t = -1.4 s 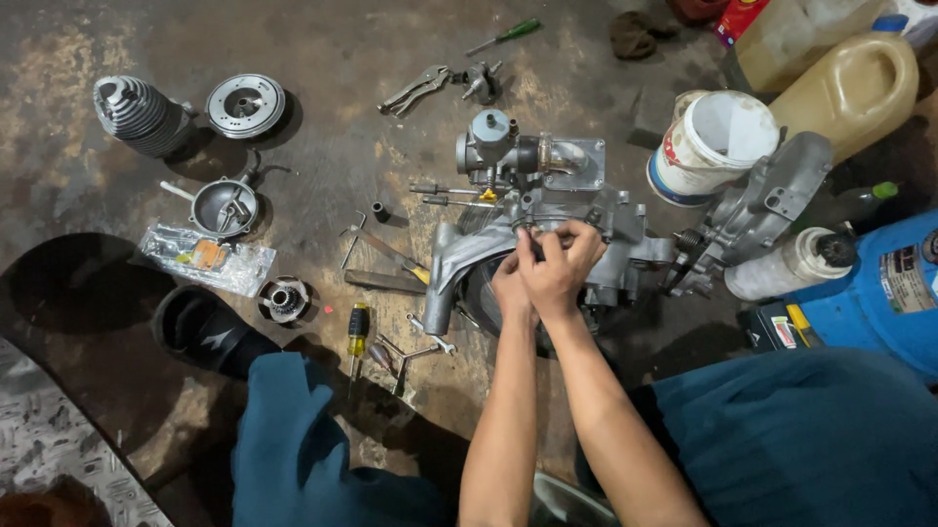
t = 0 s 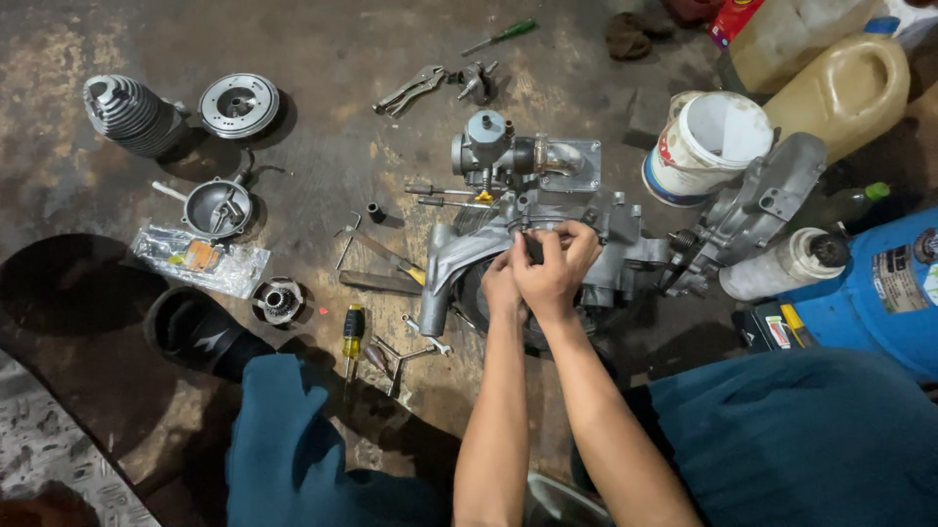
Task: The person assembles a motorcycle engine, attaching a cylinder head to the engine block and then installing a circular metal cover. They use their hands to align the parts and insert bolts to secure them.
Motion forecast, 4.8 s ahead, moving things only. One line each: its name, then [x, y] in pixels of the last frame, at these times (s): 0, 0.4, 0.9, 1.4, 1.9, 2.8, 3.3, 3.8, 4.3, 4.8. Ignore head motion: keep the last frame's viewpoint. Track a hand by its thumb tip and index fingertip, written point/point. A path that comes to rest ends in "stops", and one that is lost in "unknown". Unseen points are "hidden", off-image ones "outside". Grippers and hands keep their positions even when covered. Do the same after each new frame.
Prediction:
right hand: [520, 229]/[532, 237] [520, 229]/[532, 238] [519, 229]/[531, 238] [519, 229]/[530, 238] [520, 228]/[531, 238] [520, 228]/[531, 240] [516, 226]/[534, 243] [517, 225]/[535, 247] [604, 246]/[615, 254] [590, 243]/[592, 252]

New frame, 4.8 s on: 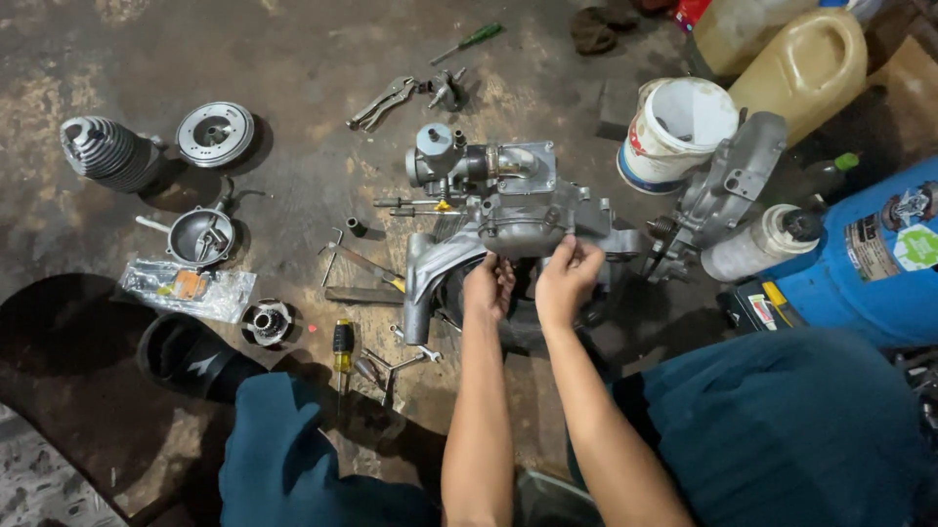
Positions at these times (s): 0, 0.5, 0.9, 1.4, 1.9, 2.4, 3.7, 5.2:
right hand: [569, 237]/[572, 245] [564, 241]/[565, 245] [568, 239]/[561, 244] [566, 236]/[561, 247] [525, 244]/[562, 246] [528, 243]/[563, 250] [504, 248]/[561, 244] [504, 251]/[561, 246]

